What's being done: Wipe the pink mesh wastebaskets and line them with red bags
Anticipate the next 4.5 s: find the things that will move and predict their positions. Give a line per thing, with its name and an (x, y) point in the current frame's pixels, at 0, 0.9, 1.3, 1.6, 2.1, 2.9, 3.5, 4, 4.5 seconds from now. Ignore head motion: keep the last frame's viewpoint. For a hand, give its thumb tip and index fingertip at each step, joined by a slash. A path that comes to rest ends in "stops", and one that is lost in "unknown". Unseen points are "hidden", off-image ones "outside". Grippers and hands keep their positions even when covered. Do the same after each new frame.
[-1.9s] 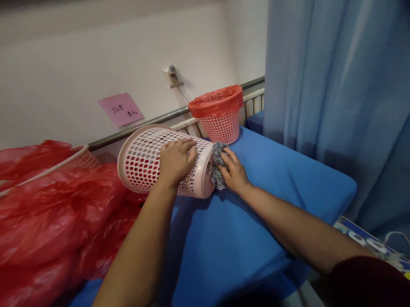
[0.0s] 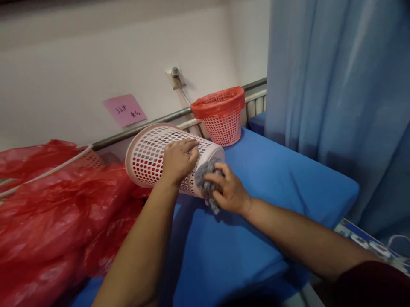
gray cleaning cloth: (209, 180) (203, 189) (221, 183) (208, 214) (222, 185) (221, 175) (220, 173) (230, 163) (219, 188)
right hand: (215, 190)/(205, 180) (214, 198)/(201, 192) (223, 178)/(222, 174) (209, 203)/(208, 199) (222, 174)/(224, 166) (221, 170)/(225, 157) (222, 176)/(220, 161) (229, 163)/(229, 152) (225, 194)/(215, 195)

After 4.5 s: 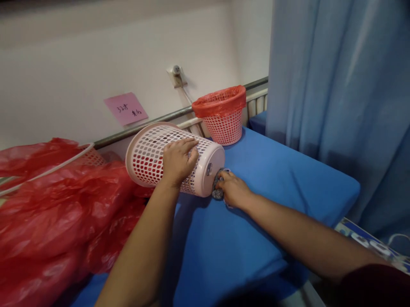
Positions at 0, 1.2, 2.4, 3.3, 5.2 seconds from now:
gray cleaning cloth: (220, 186) (225, 163) (225, 183) (222, 170) (243, 161)
left hand: (195, 149)/(200, 143) (195, 148)/(200, 143) (193, 152)/(198, 145) (192, 152)/(197, 146) (203, 205)/(208, 199)
right hand: (226, 193)/(217, 193) (224, 165)/(224, 149) (223, 176)/(221, 167) (222, 163)/(221, 154) (249, 156)/(251, 144)

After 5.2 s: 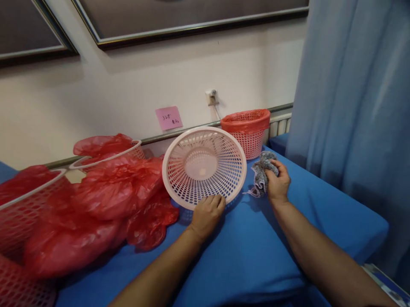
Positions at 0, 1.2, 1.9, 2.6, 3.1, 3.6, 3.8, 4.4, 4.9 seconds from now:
pink mesh wastebasket: (204, 167) (215, 175) (205, 174) (210, 172) stops
gray cleaning cloth: (263, 173) (204, 208) (221, 193) (209, 204) (212, 200) (214, 200) (221, 193) (229, 185) (225, 187)
left hand: (220, 206)/(225, 202) (192, 205)/(194, 207) (185, 200)/(180, 198) (205, 207)/(206, 205) (208, 210)/(209, 204) (208, 208)/(208, 205) (196, 203)/(196, 206) (192, 201)/(193, 205) (191, 200)/(191, 205)
right hand: (269, 169)/(272, 159) (218, 218)/(203, 204) (229, 202)/(218, 193) (219, 213)/(206, 201) (222, 210)/(210, 200) (224, 208)/(212, 199) (229, 202)/(218, 195) (236, 195)/(226, 189) (231, 198)/(222, 191)

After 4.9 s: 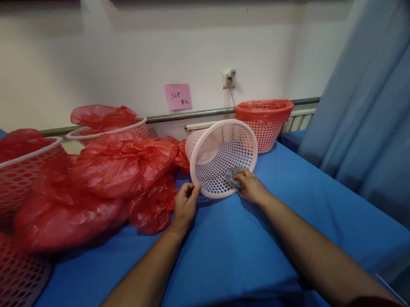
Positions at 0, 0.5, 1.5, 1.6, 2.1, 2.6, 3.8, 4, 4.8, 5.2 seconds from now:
gray cleaning cloth: (234, 177) (232, 177) (230, 181) (233, 177) (230, 182) (237, 175) hidden hidden (241, 183) (232, 183)
left hand: (199, 186)/(199, 191) (197, 185)/(197, 189) (201, 186)/(201, 191) (204, 188)/(204, 191) (203, 187)/(202, 191) (204, 187)/(203, 192) (199, 187)/(199, 189) (199, 187)/(199, 190) (209, 192)/(209, 194) (210, 193)/(210, 192)

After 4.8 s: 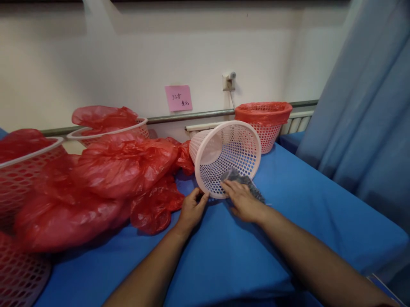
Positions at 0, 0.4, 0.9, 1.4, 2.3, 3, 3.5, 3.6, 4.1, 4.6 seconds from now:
gray cleaning cloth: (241, 183) (232, 184) (230, 180) (225, 188) (220, 197) (236, 183) (227, 191) (242, 175) (234, 183) (226, 192)
left hand: (210, 193)/(210, 194) (210, 193)/(211, 193) (211, 194)/(211, 192) (210, 193)/(210, 192) (214, 195)/(213, 194) (208, 190)/(207, 192) (210, 192)/(210, 190) (204, 187)/(204, 189) (209, 191)/(209, 191) (212, 192)/(211, 192)
right hand: (233, 196)/(222, 177) (231, 198)/(229, 178) (237, 191)/(225, 189) (224, 203)/(222, 187) (233, 208)/(221, 198) (247, 191)/(235, 187) (242, 195)/(229, 190) (251, 185)/(239, 180) (246, 192)/(234, 186) (241, 197)/(228, 190)

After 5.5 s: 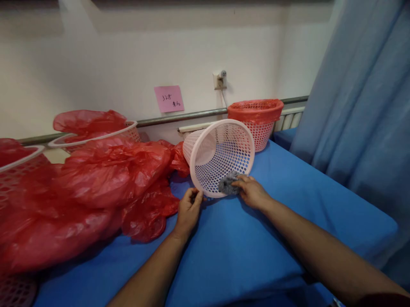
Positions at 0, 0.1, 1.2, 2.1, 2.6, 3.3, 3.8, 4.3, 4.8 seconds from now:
gray cleaning cloth: (229, 184) (221, 194) (236, 174) (224, 195) (223, 196) (223, 198) (223, 195) (230, 184) (245, 170)
left hand: (204, 191)/(202, 194) (211, 196)/(211, 196) (198, 190)/(200, 199) (211, 198)/(212, 198) (213, 198)/(213, 196) (216, 202)/(218, 201) (213, 198)/(212, 196) (207, 195)/(206, 196) (203, 193)/(202, 198)
right hand: (242, 190)/(231, 184) (235, 200)/(221, 192) (247, 183)/(238, 176) (236, 198)/(224, 191) (233, 201)/(221, 192) (234, 200)/(222, 192) (234, 201)/(222, 192) (243, 191)/(232, 183) (254, 179)/(243, 172)

